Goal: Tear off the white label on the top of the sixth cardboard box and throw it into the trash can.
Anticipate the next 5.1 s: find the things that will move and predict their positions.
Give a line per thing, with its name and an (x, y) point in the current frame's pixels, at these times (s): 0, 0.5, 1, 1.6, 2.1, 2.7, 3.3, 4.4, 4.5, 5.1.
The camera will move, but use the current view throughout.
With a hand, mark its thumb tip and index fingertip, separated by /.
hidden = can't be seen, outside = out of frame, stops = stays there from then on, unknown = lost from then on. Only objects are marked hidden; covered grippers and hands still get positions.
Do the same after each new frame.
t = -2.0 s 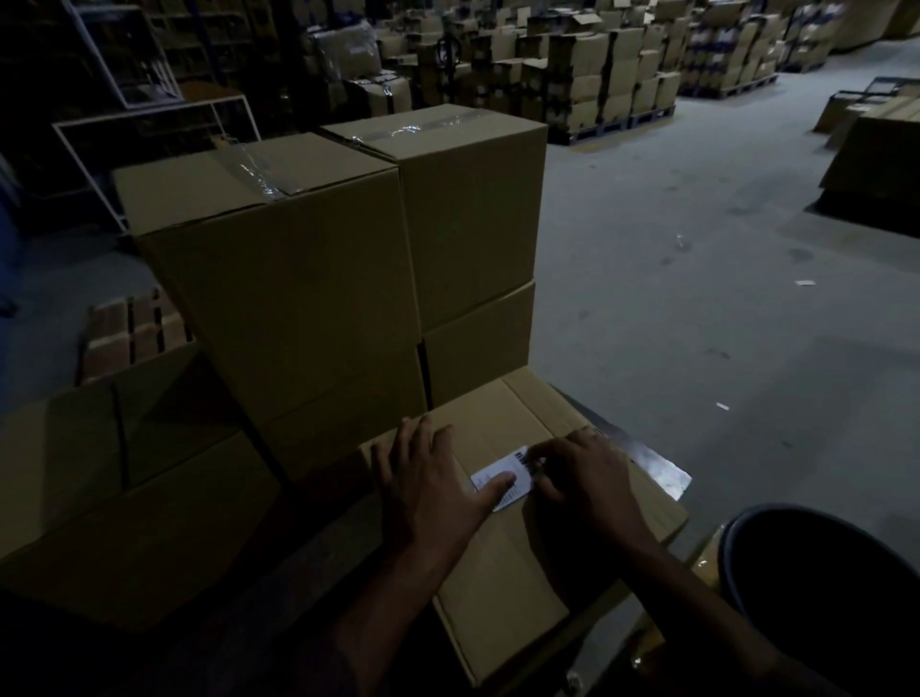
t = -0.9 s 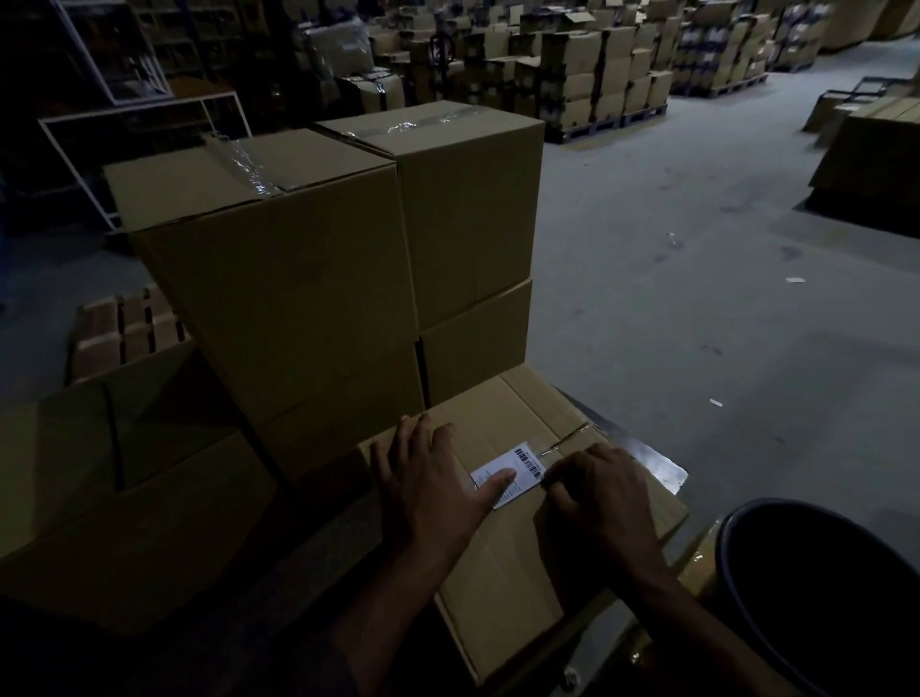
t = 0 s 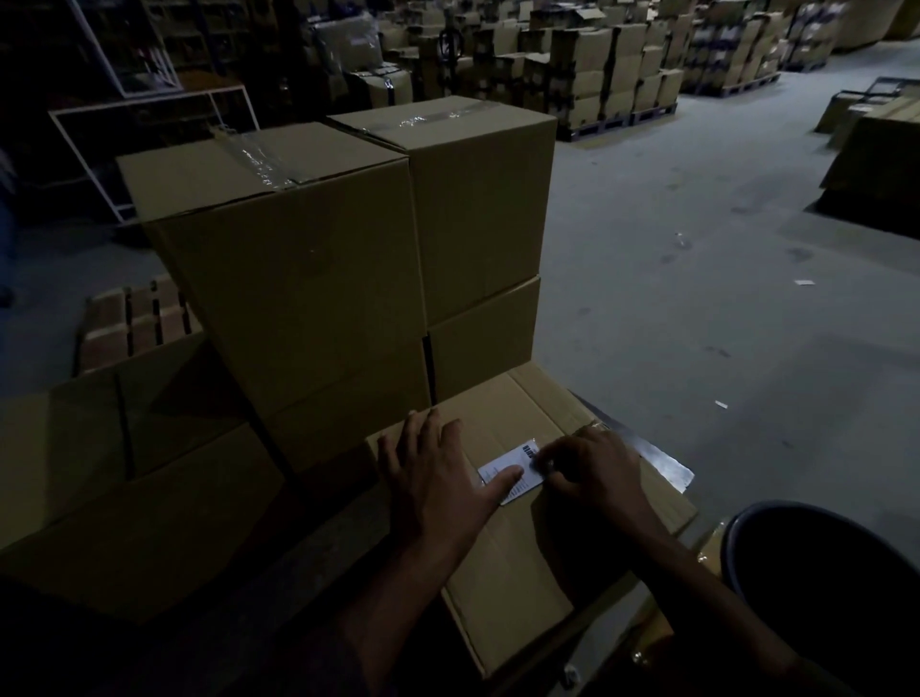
left hand: (518, 455)/(454, 411) (494, 437)/(460, 415) (482, 438)/(459, 416) (479, 444)/(457, 416) (478, 445)/(457, 418) (478, 444)/(456, 414) (478, 444)/(458, 417) (473, 438)/(459, 412) stops
right hand: (541, 464)/(534, 453) (528, 436)/(519, 435) (521, 427)/(522, 433) (542, 450)/(536, 445) (541, 453)/(543, 448) (531, 443)/(530, 438) (525, 440)/(534, 427) (522, 429)/(524, 435) (521, 430)/(523, 437) (531, 408)/(531, 428)

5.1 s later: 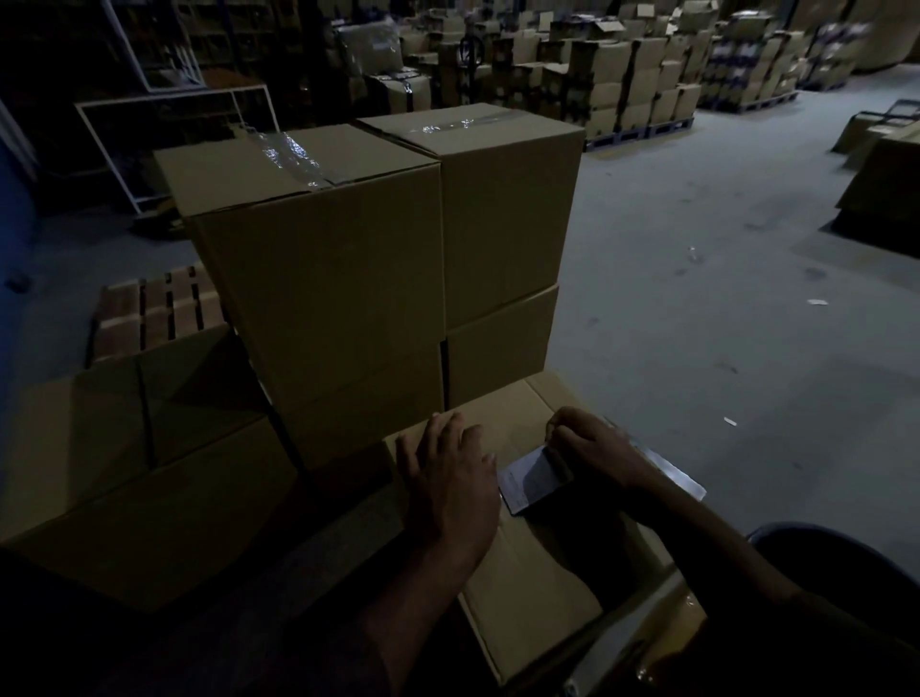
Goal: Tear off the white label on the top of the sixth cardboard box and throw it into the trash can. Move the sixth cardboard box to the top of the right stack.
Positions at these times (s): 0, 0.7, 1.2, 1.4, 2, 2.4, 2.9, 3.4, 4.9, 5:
white barcode label: (533, 479) (565, 449) (622, 516) (739, 583) outside hidden hidden hidden hidden hidden
brown cardboard box: (540, 522) (540, 522) (540, 522) (540, 522) (540, 522) (540, 522) (540, 522) (539, 520) outside outside
left hand: (487, 442)/(478, 419) (457, 462)/(483, 448) (482, 459)/(488, 453) (593, 484)/(598, 458) (834, 636)/(823, 590) (822, 596)/(809, 556) (604, 486)/(600, 470) (521, 492)/(509, 473) outside outside
right hand: (550, 416)/(549, 436) (580, 443)/(569, 450) (635, 526)/(655, 486) (754, 596)/(761, 568) outside (871, 640)/(877, 629) (659, 492)/(645, 482) (528, 536)/(513, 477) outside/(381, 566) outside/(309, 569)

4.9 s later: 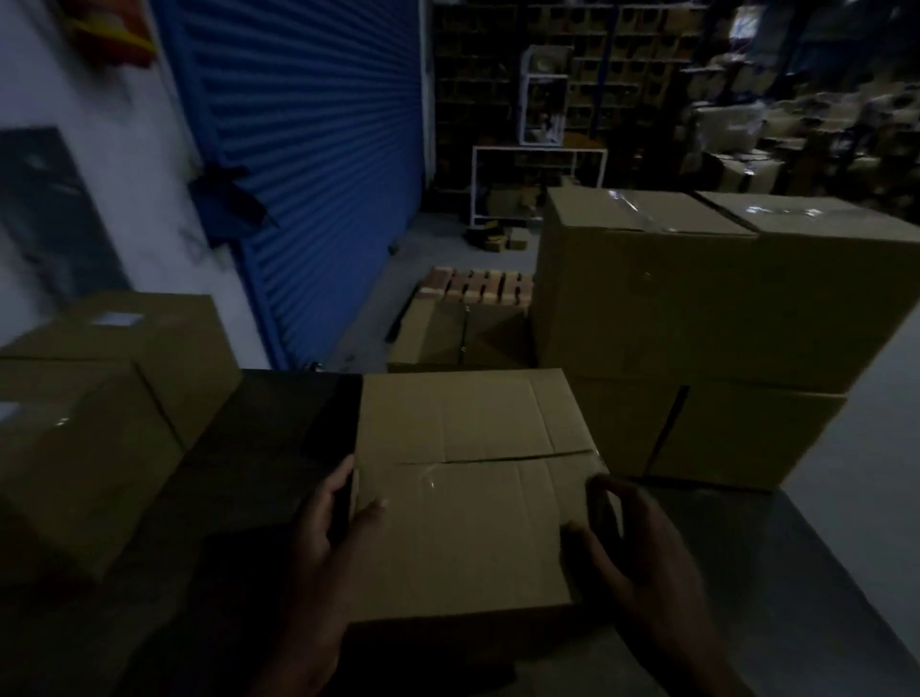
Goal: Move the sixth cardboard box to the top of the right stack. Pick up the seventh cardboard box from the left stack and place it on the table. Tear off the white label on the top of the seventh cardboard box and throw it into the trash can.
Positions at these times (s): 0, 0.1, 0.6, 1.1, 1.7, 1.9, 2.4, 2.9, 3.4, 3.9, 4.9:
brown cardboard box: (474, 525) (442, 489) (403, 305) (475, 268) (490, 289) (477, 291) stops
brown cardboard box: (72, 460) (72, 460) (72, 460) (72, 460) (72, 460) (72, 460) (72, 460) outside outside (104, 492) (610, 544)
white barcode label: (6, 412) (6, 412) (6, 412) (6, 412) (6, 412) (6, 412) (6, 412) outside (14, 425) (146, 479) (639, 520)
left hand: (390, 481)/(357, 441) (330, 445)/(318, 408) (270, 213)/(264, 187) (382, 181)/(369, 165) (398, 205)/(401, 196) (375, 238)/(363, 217) (153, 339)/(122, 324) outside outside (66, 463)/(29, 486) (582, 490)/(533, 472)
right hand: (577, 515)/(595, 458) (548, 495)/(565, 423) (473, 304)/(510, 219) (496, 222)/(522, 182) (473, 250)/(482, 220) (408, 271)/(411, 248) (173, 359)/(174, 339) outside/(40, 380) (38, 438)/(90, 393) (161, 508)/(227, 436) (685, 564)/(743, 541)

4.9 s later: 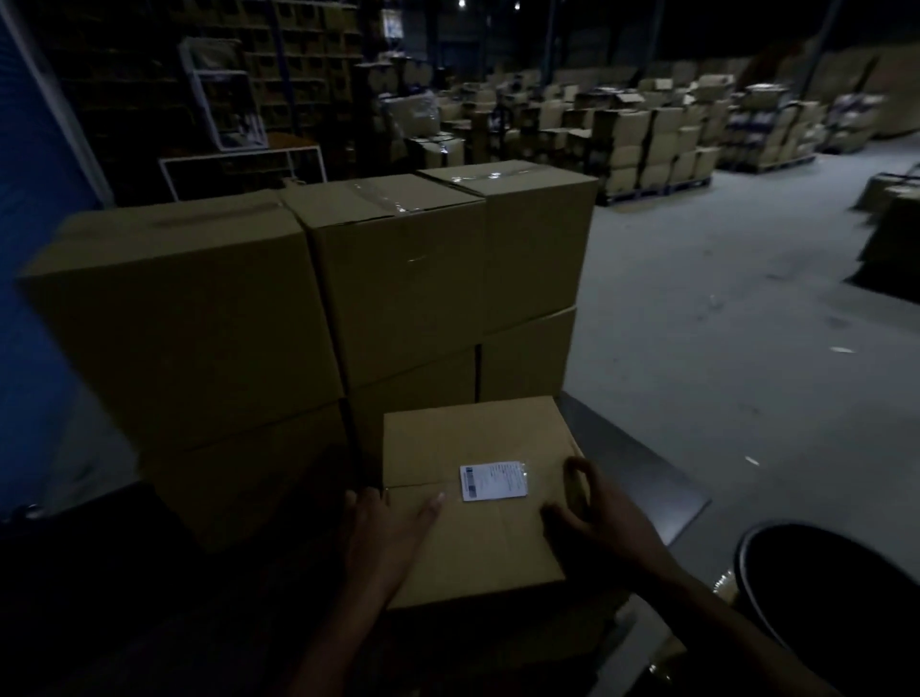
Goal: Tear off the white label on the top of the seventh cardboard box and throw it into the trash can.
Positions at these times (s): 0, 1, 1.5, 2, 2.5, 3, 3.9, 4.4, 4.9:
brown cardboard box: (482, 517) (524, 493) (524, 493) (524, 493) (524, 493) (524, 489) (551, 496) stops
white barcode label: (493, 480) (521, 463) (521, 463) (521, 463) (521, 463) (526, 459) (550, 471) stops
left hand: (439, 485)/(384, 493) (520, 453)/(482, 416) (521, 456)/(481, 422) (519, 457)/(481, 425) (520, 457)/(481, 426) (509, 435)/(478, 425) (538, 450)/(483, 401) (541, 456)/(490, 406) (541, 457)/(491, 407)
right hand: (542, 497)/(567, 451) (544, 452)/(545, 444) (546, 449)/(546, 441) (546, 452)/(548, 448) (552, 459)/(557, 457) (562, 479)/(568, 472) (568, 445)/(565, 448) (580, 450)/(580, 458) (583, 454)/(579, 455)

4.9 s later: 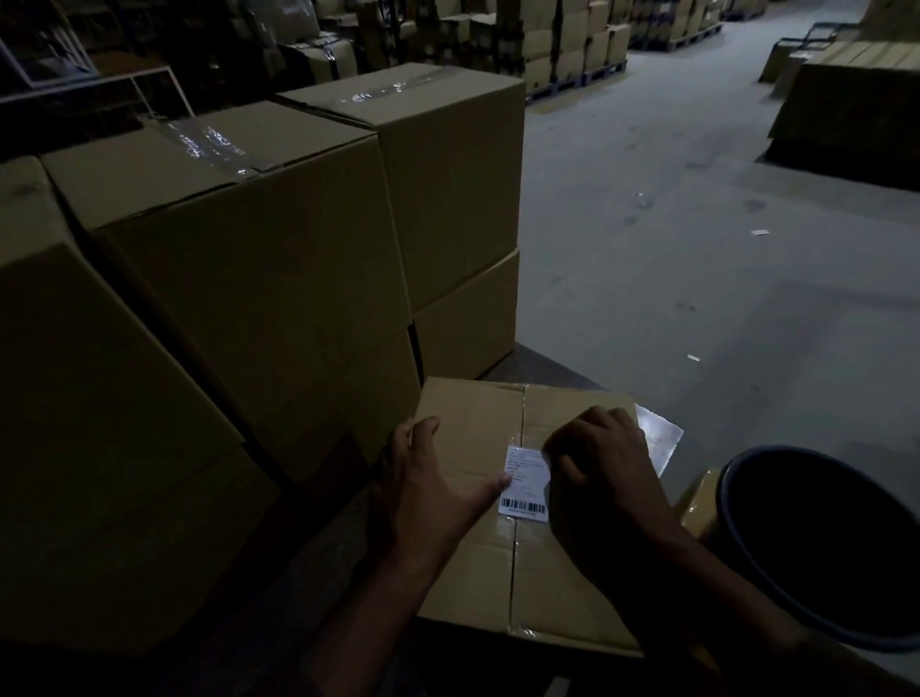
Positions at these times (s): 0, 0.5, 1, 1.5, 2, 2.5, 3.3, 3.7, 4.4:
brown cardboard box: (529, 517) (529, 517) (529, 517) (529, 517) (524, 519) (532, 546) (481, 560) stops
white barcode label: (526, 483) (526, 483) (526, 483) (526, 483) (523, 487) (530, 508) (476, 533) stops
left hand: (510, 471)/(438, 411) (509, 469)/(436, 410) (508, 467)/(437, 409) (507, 468)/(437, 410) (481, 457)/(422, 412) (446, 541)/(409, 530) (502, 449)/(438, 395) stops
right hand: (557, 452)/(553, 453) (532, 452)/(525, 448) (532, 452)/(521, 447) (534, 453)/(514, 437) (583, 472)/(588, 457) (555, 439)/(551, 423) (520, 451)/(512, 447) (518, 455)/(510, 447) (537, 466)/(529, 461)

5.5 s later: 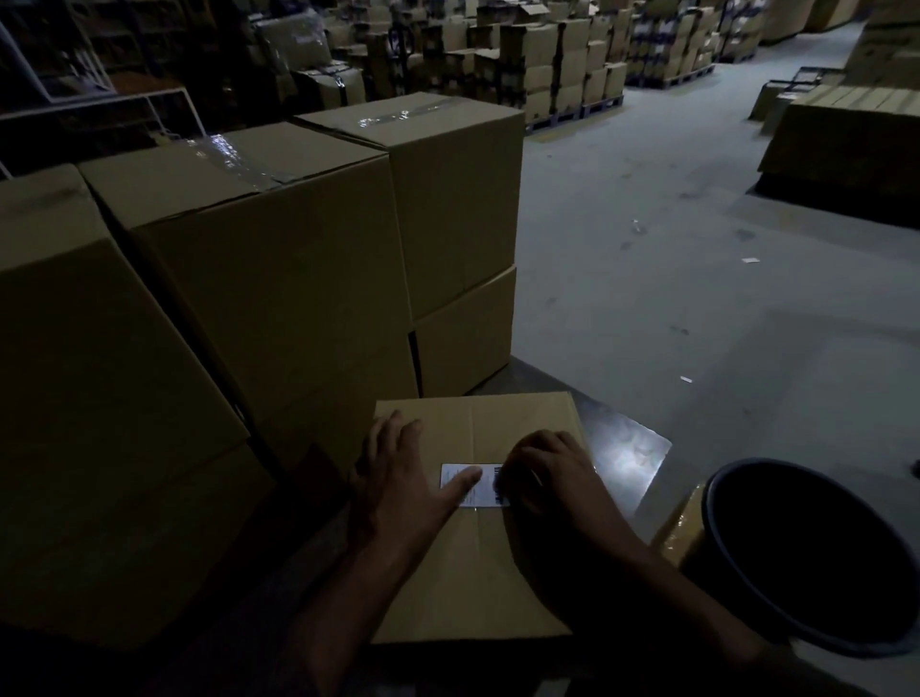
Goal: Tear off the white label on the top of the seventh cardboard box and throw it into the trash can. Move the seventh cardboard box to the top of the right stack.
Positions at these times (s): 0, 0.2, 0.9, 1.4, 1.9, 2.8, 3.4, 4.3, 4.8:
white barcode label: (476, 486) (476, 486) (476, 486) (476, 486) (476, 486) (449, 472) (445, 472) (600, 506) outside
left hand: (475, 455)/(416, 408) (474, 459)/(418, 416) (472, 461)/(418, 417) (472, 460)/(418, 417) (472, 458)/(421, 419) (429, 448)/(419, 424) (425, 449)/(420, 425) (420, 451)/(429, 434) (820, 551)/(793, 500)
right hand: (507, 479)/(503, 475) (509, 476)/(501, 462) (508, 473)/(511, 460) (509, 471)/(514, 460) (505, 467)/(506, 455) (505, 491)/(513, 469) (485, 462)/(503, 459) (594, 475)/(590, 455) (833, 549)/(828, 534)

